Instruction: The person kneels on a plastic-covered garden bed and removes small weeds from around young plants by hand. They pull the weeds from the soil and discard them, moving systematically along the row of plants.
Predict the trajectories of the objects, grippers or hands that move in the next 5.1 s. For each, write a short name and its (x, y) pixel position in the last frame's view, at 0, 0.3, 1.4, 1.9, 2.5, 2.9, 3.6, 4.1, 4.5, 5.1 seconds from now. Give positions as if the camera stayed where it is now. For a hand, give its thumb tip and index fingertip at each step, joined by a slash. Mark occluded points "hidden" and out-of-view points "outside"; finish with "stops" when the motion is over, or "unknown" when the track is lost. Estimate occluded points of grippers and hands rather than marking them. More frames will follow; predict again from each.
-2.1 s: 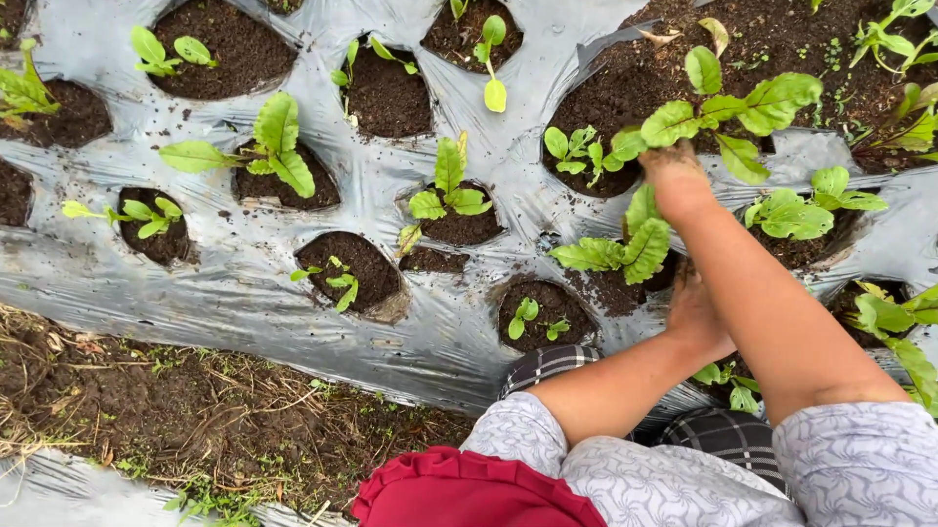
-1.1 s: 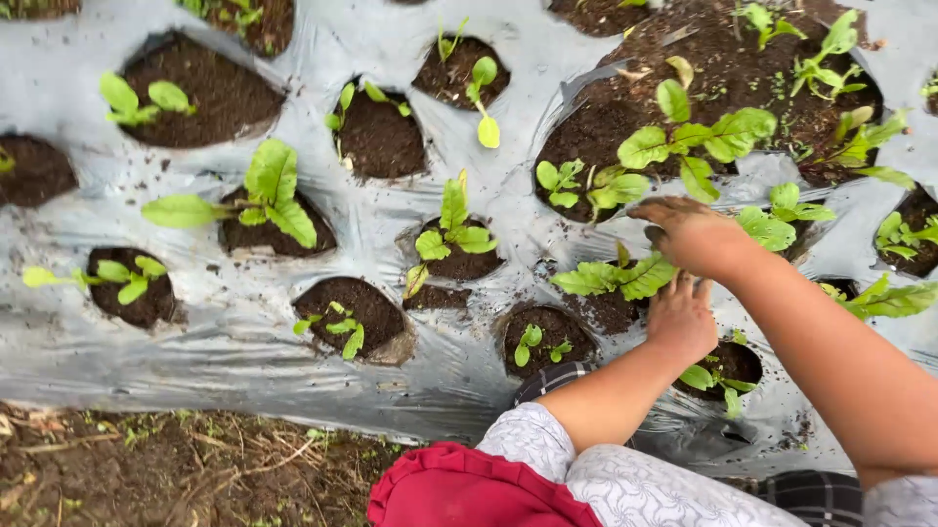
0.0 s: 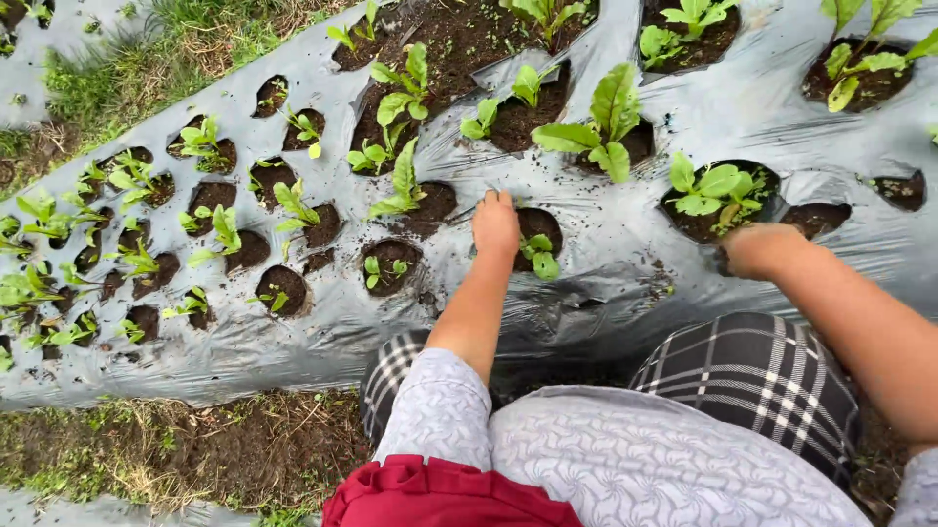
small bunch of green weeds: hidden (509, 205) (668, 229) (660, 231) (687, 227) (687, 231) (687, 229) (685, 227) (683, 230) (688, 255)
left hand: (511, 211)/(506, 203) (503, 209)/(503, 204) (660, 247)/(665, 227) (650, 243)/(658, 225) (676, 240)/(680, 227) (674, 239)/(680, 230) (677, 239)/(681, 231) (675, 237)/(679, 229) (674, 239)/(680, 230) (679, 271)/(673, 247)
right hand: (737, 257)/(734, 255) (734, 265)/(738, 246) (693, 227)/(678, 207) (741, 230)/(728, 225) (819, 196)/(807, 186) (784, 187)/(773, 183) (740, 233)/(741, 213) (801, 226)/(798, 205) (796, 220)/(790, 206) (760, 221)/(751, 207)

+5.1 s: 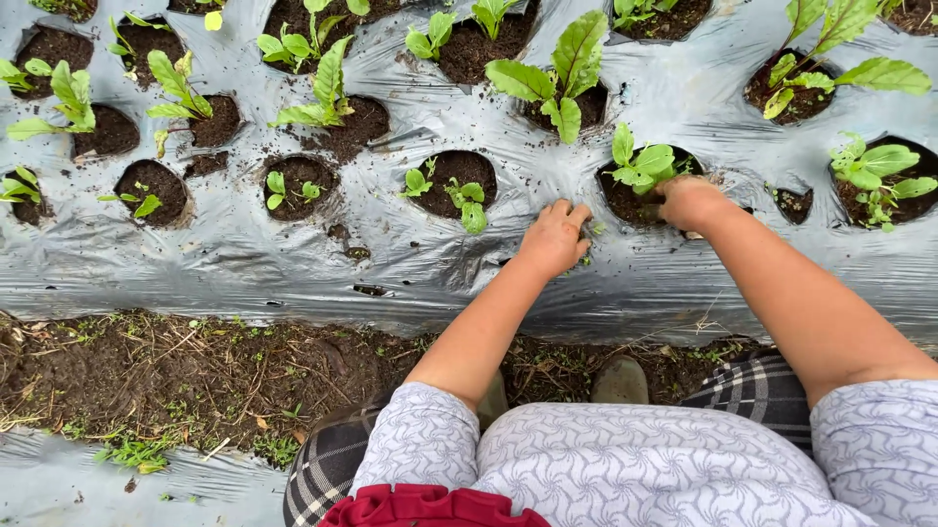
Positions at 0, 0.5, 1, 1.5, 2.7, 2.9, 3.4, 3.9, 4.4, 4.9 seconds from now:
small bunch of green weeds: (595, 228) (595, 240) (605, 219) (602, 219) (610, 210) (620, 210) (661, 205) (768, 342) (768, 342) hidden
left hand: (584, 243)/(584, 218) (585, 235)/(590, 232) (596, 220)/(596, 214) (594, 222)/(595, 215) (602, 213)/(604, 206) (609, 213)/(612, 207) (643, 209)/(646, 207) (712, 309)/(733, 313) (630, 192)/(660, 170) (610, 205)/(627, 179)
right hand: (661, 208)/(657, 194) (703, 205)/(703, 190) (678, 214)/(677, 199) (671, 202)/(668, 206) (642, 202)/(641, 194) (663, 200)/(669, 189) (661, 206)/(655, 190) (838, 367)/(818, 353) (697, 220)/(685, 214) (729, 187)/(722, 187)

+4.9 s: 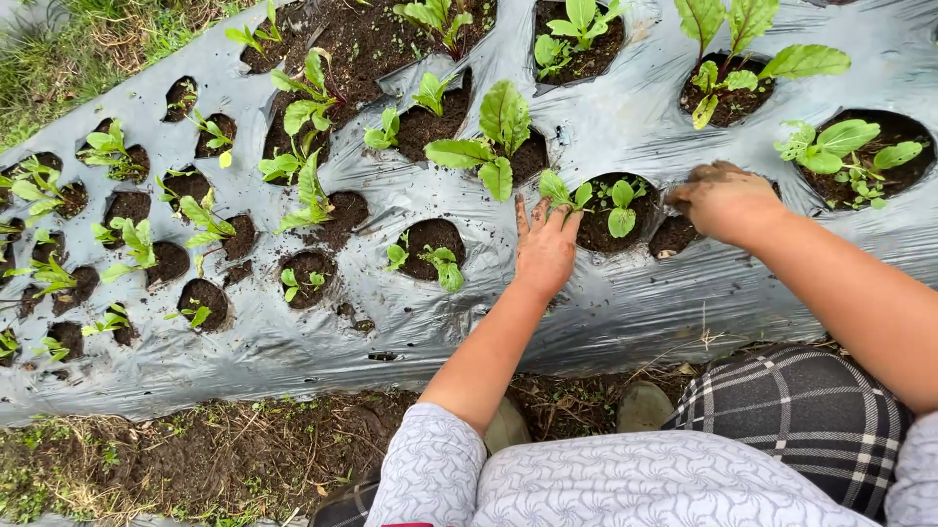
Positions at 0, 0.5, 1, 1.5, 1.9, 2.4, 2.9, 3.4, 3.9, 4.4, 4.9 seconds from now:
left hand: (570, 238)/(578, 211) (621, 243)/(643, 218) (611, 255)/(621, 237) (582, 243)/(596, 206) (575, 252)/(584, 222) (578, 261)/(584, 233) stops
right hand: (677, 199)/(676, 198) (654, 186)/(641, 182) (655, 177)/(650, 183) (634, 185)/(628, 180) (617, 195)/(608, 193) (606, 185)/(599, 177) (615, 190)/(612, 180) (611, 201)/(603, 182) (606, 214)/(598, 196) (625, 187)/(621, 178) (601, 191)/(593, 190)

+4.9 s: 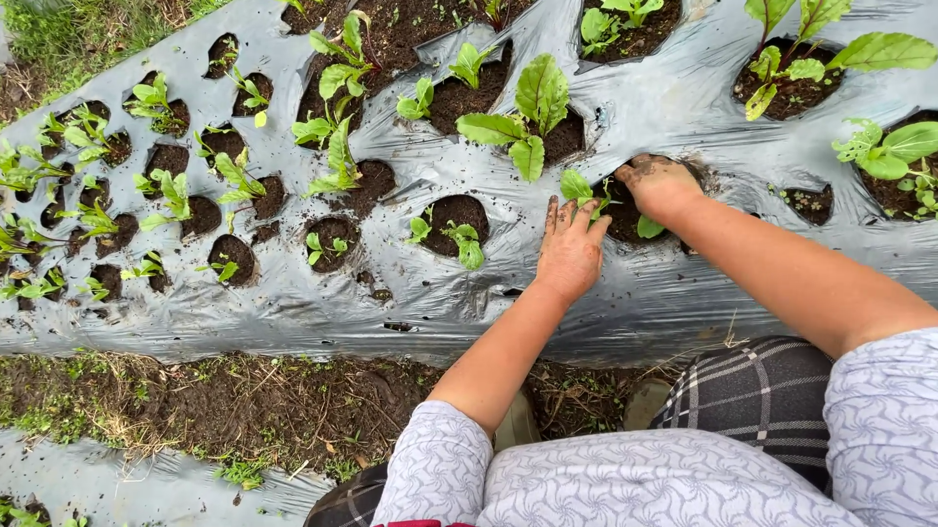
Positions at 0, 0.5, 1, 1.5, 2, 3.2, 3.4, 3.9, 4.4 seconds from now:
left hand: (598, 248)/(607, 219) (601, 248)/(612, 221) (610, 246)/(620, 220) (604, 240)/(611, 209) (600, 249)/(610, 223) (656, 204)/(645, 213) (652, 185)/(647, 197) (633, 251)/(646, 236) (577, 268)/(583, 246)
right hand: (631, 178)/(623, 176) (658, 177)/(655, 183) (642, 180)/(644, 167) (751, 261)/(760, 258) (635, 168)/(642, 174) (681, 190)/(691, 163) (691, 195)/(703, 202) (697, 219)/(684, 223) (646, 218)/(629, 213)

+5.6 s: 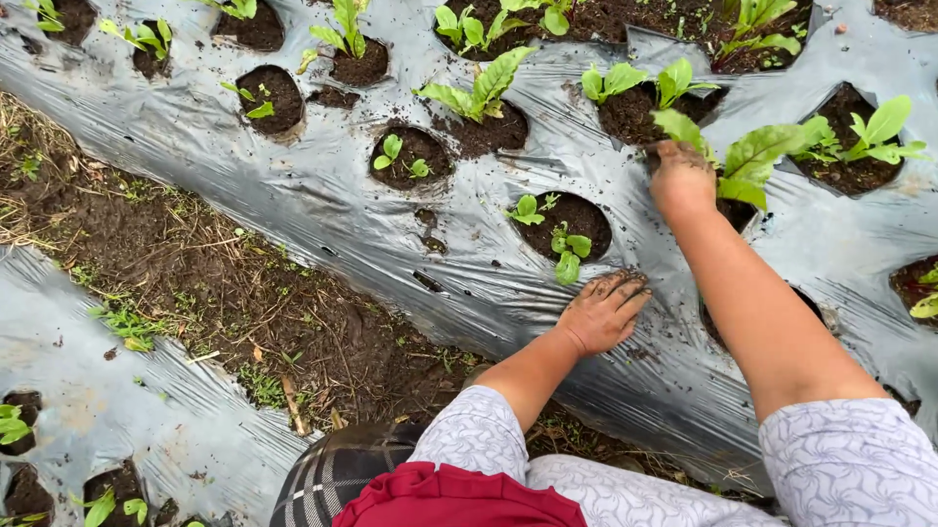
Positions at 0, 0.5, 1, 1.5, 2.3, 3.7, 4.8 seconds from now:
left hand: (636, 317)/(648, 292) (644, 317)/(654, 287) (422, 200)/(424, 197) (449, 256)/(446, 240) (412, 149)/(411, 145) (520, 152)/(522, 149) (735, 300)/(698, 236)
right hand: (662, 150)/(670, 164) (670, 312)/(662, 309) (602, 234)/(597, 216) (618, 263)/(623, 247) (625, 266)/(624, 246) (626, 266)/(624, 240) (857, 225)/(860, 221)

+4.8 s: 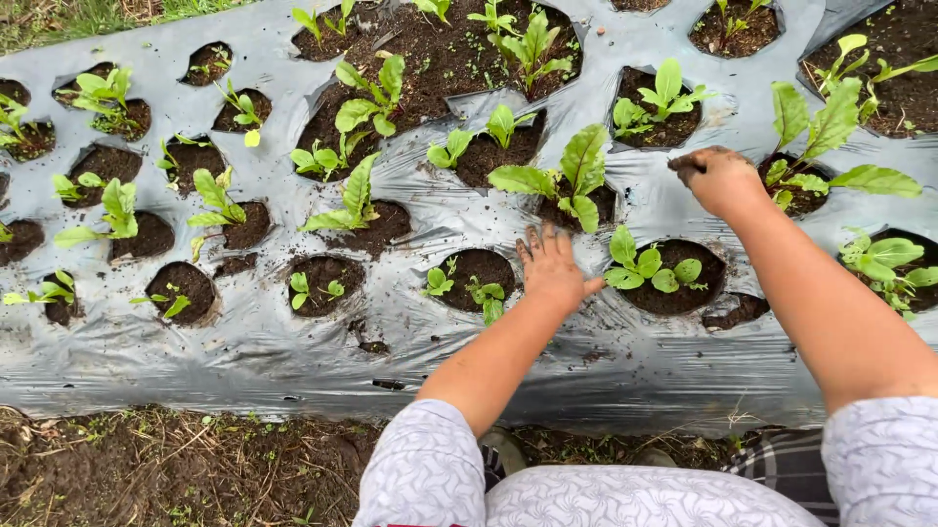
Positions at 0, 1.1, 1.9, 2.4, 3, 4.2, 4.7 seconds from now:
left hand: (614, 279)/(565, 239) (598, 283)/(577, 236) (599, 129)/(603, 128) (616, 102)/(613, 107) (613, 115)/(610, 105) (672, 142)/(666, 134) (652, 148)/(648, 140)
right hand: (680, 169)/(684, 163) (648, 142)/(650, 138) (667, 153)/(674, 147) (672, 144)/(666, 138) (658, 139)/(659, 136) (690, 106)/(695, 98) (692, 137)/(690, 129)

